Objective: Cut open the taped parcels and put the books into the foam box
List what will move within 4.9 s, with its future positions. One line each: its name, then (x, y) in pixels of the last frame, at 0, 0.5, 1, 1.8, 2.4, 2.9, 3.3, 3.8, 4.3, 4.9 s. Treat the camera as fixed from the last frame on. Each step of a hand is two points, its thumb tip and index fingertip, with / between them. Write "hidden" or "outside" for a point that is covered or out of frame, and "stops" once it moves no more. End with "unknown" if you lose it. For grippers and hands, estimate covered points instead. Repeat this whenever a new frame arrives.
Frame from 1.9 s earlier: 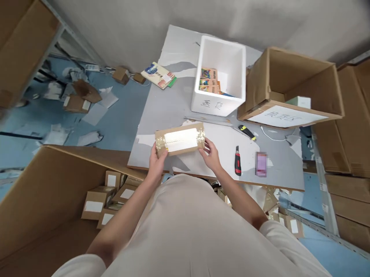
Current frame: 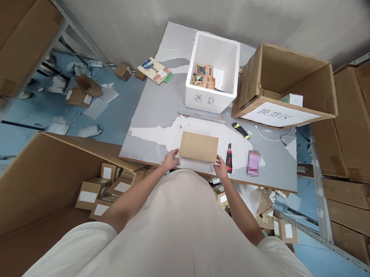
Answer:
red and black utility knife: (230, 158) (230, 158) (230, 158) (230, 158) (230, 158) (230, 158) (230, 158) (230, 155) (235, 143) (203, 142)
left hand: (178, 159)/(179, 149) (182, 151)/(182, 148) (185, 148)/(183, 144) (184, 150)/(184, 149) (180, 146)/(182, 148) (184, 156)/(183, 149) (190, 150)/(184, 145) (189, 148)/(182, 139) (193, 156)/(198, 153) (194, 153)/(198, 151)
right hand: (214, 164)/(216, 155) (216, 156)/(215, 154) (221, 153)/(215, 152) (216, 155)/(214, 154) (221, 152)/(216, 152) (214, 161)/(214, 154) (220, 147)/(218, 153) (225, 158)/(230, 155) (233, 151)/(236, 139) (208, 146)/(195, 141)

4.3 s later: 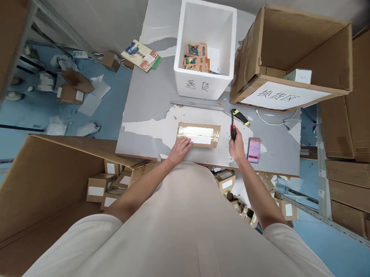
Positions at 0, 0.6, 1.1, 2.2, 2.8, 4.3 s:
red and black utility knife: (233, 131) (196, 132) (195, 128) (229, 145) (229, 148) (220, 151)
left hand: (189, 148)/(193, 145) (189, 145)/(193, 142) (187, 143)/(193, 141) (195, 149)/(194, 122) (195, 145)/(195, 122) (188, 128)/(188, 118)
right hand: (230, 140)/(234, 126) (204, 136)/(190, 132) (199, 135)/(186, 130) (228, 150)/(228, 139) (228, 153)/(224, 142) (216, 151)/(216, 149)

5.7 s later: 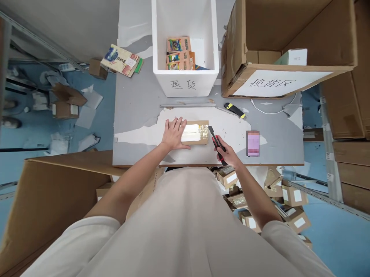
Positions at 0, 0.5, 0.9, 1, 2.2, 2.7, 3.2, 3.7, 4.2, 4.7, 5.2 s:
red and black utility knife: (217, 144) (218, 144) (220, 150) (220, 151) (215, 139) (214, 144) (215, 126) (186, 131) (188, 131) (231, 136) (225, 141)
left hand: (191, 147)/(186, 120) (191, 144)/(185, 118) (191, 144)/(184, 117) (191, 144)/(184, 118) (166, 143)/(169, 139) (173, 151)/(173, 146) (179, 144)/(174, 135) (179, 143)/(186, 140) (180, 143)/(186, 140) (180, 143)/(186, 140) (189, 144)/(183, 115)
right hand: (217, 148)/(217, 136) (218, 146)/(215, 134) (218, 153)/(215, 141) (222, 157)/(218, 145) (210, 142)/(212, 140) (207, 148)/(212, 147) (208, 130)/(214, 130) (195, 136)/(183, 130) (194, 134)/(181, 131) (242, 143)/(223, 136) (226, 143)/(225, 133)

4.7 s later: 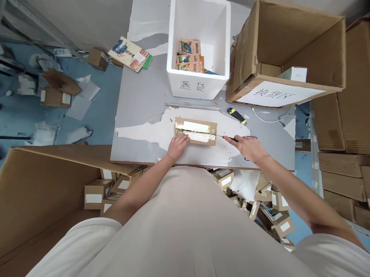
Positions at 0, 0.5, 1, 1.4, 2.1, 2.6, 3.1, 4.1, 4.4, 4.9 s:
red and black utility knife: (236, 139) (243, 143) (241, 138) (234, 150) (227, 154) (221, 157) (231, 141) (228, 140) (232, 135) (232, 135)
left hand: (185, 142)/(190, 140) (193, 144)/(190, 115) (193, 143)/(191, 117) (193, 142)/(192, 117) (186, 143)/(183, 133) (194, 122)/(193, 106) (187, 125)/(178, 112) (190, 146)/(188, 118) stops
right hand: (246, 146)/(228, 138) (229, 145)/(228, 136) (227, 145)/(223, 136) (226, 156)/(221, 147) unknown

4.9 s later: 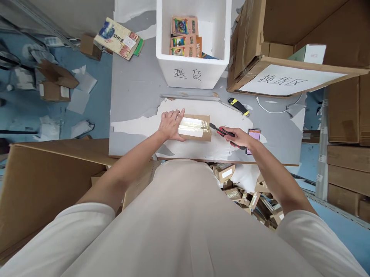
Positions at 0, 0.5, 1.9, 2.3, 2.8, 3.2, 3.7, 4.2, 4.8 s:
small taped cardboard parcel: (192, 128) (191, 131) (187, 132) (185, 130) (186, 129) (184, 128) (184, 131) stops
red and black utility knife: (225, 134) (222, 140) (222, 139) (212, 166) stops
left hand: (185, 141)/(184, 111) (185, 142)/(185, 112) (179, 154)/(180, 139) (180, 155)/(180, 138) (179, 156)/(180, 139) (170, 144)/(171, 112) (164, 135)/(170, 116) (178, 136)/(184, 120) (170, 139)/(174, 108)
right hand: (223, 139)/(218, 128) (220, 142)/(215, 132) (218, 138)/(225, 128) (199, 129)/(194, 117) (204, 108)/(207, 104) (205, 141)/(203, 130) (208, 149)/(200, 146) (199, 139)/(195, 125) (218, 145)/(215, 125)

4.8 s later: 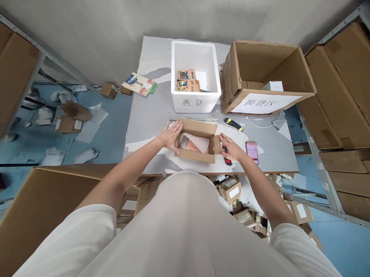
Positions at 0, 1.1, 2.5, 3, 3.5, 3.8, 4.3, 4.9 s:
small taped cardboard parcel: (196, 142) hidden (168, 145) stops
orange picture book: (193, 145) (191, 141) (222, 135) (219, 129) (191, 141) (196, 144) (202, 147) (199, 138)
white foam wrapping sleeve: (196, 143) (189, 137) (228, 158) (154, 149) (140, 158) stops
right hand: (222, 152)/(218, 136) (202, 147)/(202, 136) (230, 129)/(227, 122) (231, 125)/(228, 123) (200, 160)/(200, 141) (216, 128)/(213, 122) (213, 128)/(208, 118) (213, 121)/(210, 116)

